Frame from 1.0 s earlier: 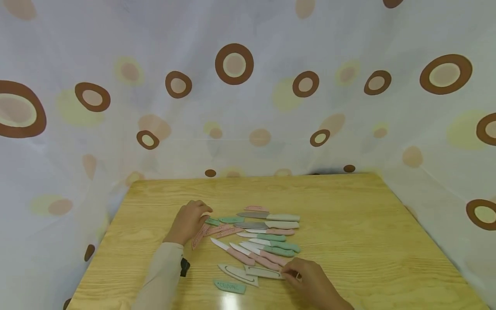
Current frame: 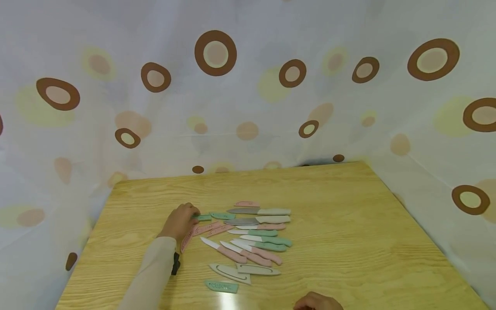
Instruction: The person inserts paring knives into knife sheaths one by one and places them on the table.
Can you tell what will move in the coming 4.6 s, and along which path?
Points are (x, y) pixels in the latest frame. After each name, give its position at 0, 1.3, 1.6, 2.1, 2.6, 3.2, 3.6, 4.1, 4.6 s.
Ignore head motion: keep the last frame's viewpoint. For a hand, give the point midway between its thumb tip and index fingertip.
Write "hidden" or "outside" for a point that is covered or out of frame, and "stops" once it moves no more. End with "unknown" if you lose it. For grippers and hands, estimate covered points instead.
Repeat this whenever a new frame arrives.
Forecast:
green knife sheath: (201, 218) (232, 225) (234, 228) (232, 231) (225, 230) (225, 226) (226, 229) (239, 236) (237, 241)
green-handled paring knife: (267, 239) (264, 238) (265, 239) (264, 238) (265, 231) (266, 227) (267, 230) (261, 238) (256, 242)
left hand: (208, 215) (236, 223) (237, 225) (236, 228) (231, 226) (229, 224) (230, 225) (242, 232) (241, 236)
right hand: (297, 304) (280, 235) (280, 237) (279, 238) (280, 230) (283, 228) (285, 229) (280, 236) (272, 241)

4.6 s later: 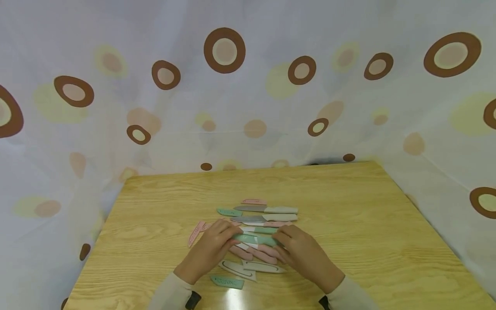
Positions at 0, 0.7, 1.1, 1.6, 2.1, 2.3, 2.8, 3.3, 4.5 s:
green knife sheath: (243, 239) (250, 222) (296, 202) (306, 211) stops
green-handled paring knife: (262, 240) (270, 229) (308, 219) (314, 226) stops
left hand: (247, 234) (245, 216) (234, 203) (230, 208) (226, 212) (227, 208) (235, 210) (233, 210) (231, 207)
right hand: (278, 239) (287, 234) (316, 226) (322, 236) (320, 234) (318, 230) (307, 251) (309, 257) (281, 225)

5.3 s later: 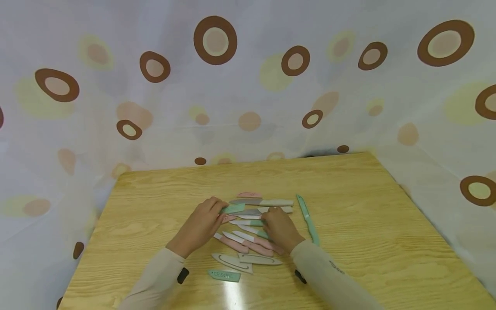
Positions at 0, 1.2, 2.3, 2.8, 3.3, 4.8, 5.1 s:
green knife sheath: (233, 208) (232, 215) (229, 212) (230, 214) (238, 218) (304, 192) (312, 200)
green-handled paring knife: (255, 222) (261, 217) (268, 217) (268, 217) (263, 221) (314, 207) (319, 214)
left hand: (234, 208) (231, 213) (230, 212) (231, 213) (238, 216) (221, 213) (218, 217)
right hand: (267, 222) (276, 216) (283, 217) (283, 218) (276, 221) (319, 212) (327, 223)

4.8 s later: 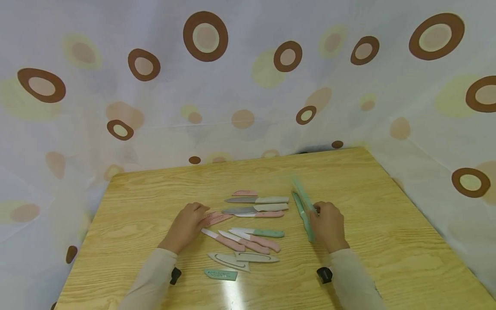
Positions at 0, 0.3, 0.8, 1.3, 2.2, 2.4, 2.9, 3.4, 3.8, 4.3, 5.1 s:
green knife sheath: (299, 189) (307, 196) stops
pink knife sheath: hidden hidden hidden (189, 221) (186, 223) (186, 220) (196, 206) (204, 209) (205, 209) stops
pink-handled paring knife: (255, 239) (255, 239) (255, 239) (255, 239) (255, 239) (255, 239) (255, 239) (255, 239) (254, 239) (255, 239) (261, 215)
left hand: (216, 213) (214, 216) (214, 217) (203, 211) (191, 225) (191, 223) (200, 206) (208, 209) stops
right hand: (314, 208) (322, 219) (318, 220) (314, 211) (300, 237) (297, 237) (286, 234) (270, 237) (269, 240) (270, 241) (275, 219)

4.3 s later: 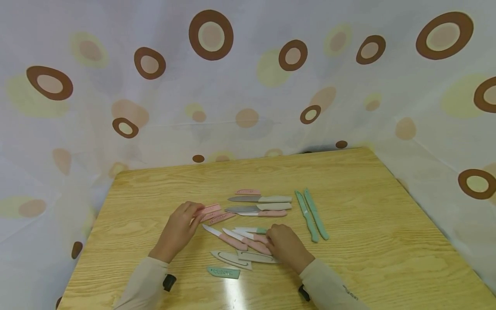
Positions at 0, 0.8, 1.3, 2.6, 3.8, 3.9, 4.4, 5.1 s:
pink knife sheath: (209, 209) (211, 209) (216, 210) (229, 222) (275, 205) (296, 196) (317, 200) (318, 200)
pink-handled paring knife: (258, 238) (264, 214) (265, 215) (254, 224) (291, 215) (310, 209) (326, 215) (326, 215)
left hand: (212, 210) (213, 209) (218, 210) (232, 218) (247, 211) (246, 209) (239, 215) (244, 205)
right hand: (273, 240) (278, 219) (279, 218) (270, 223) (306, 220) (322, 215) (333, 221) (328, 217)

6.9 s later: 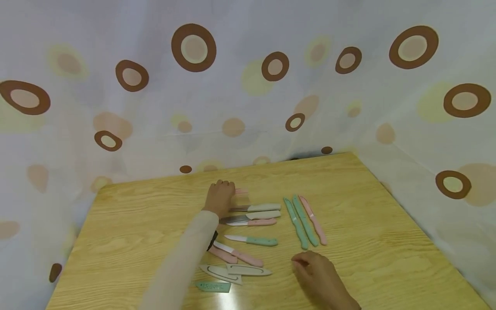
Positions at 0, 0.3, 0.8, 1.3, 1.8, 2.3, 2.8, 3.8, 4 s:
pink knife sheath: (238, 191) (235, 185) (232, 219) (227, 221) (225, 223) (225, 223) (223, 222) (220, 226) (222, 226)
pink-handled paring knife: (252, 222) (252, 222) (252, 222) (252, 223) (251, 223) (256, 231) (257, 216) (261, 225) (261, 227)
left hand: (238, 191) (236, 186) (232, 215) (227, 219) stops
right hand: (297, 258) (296, 247) (287, 237) (268, 223) (260, 222) (264, 229) (266, 218) (271, 223) (270, 224)

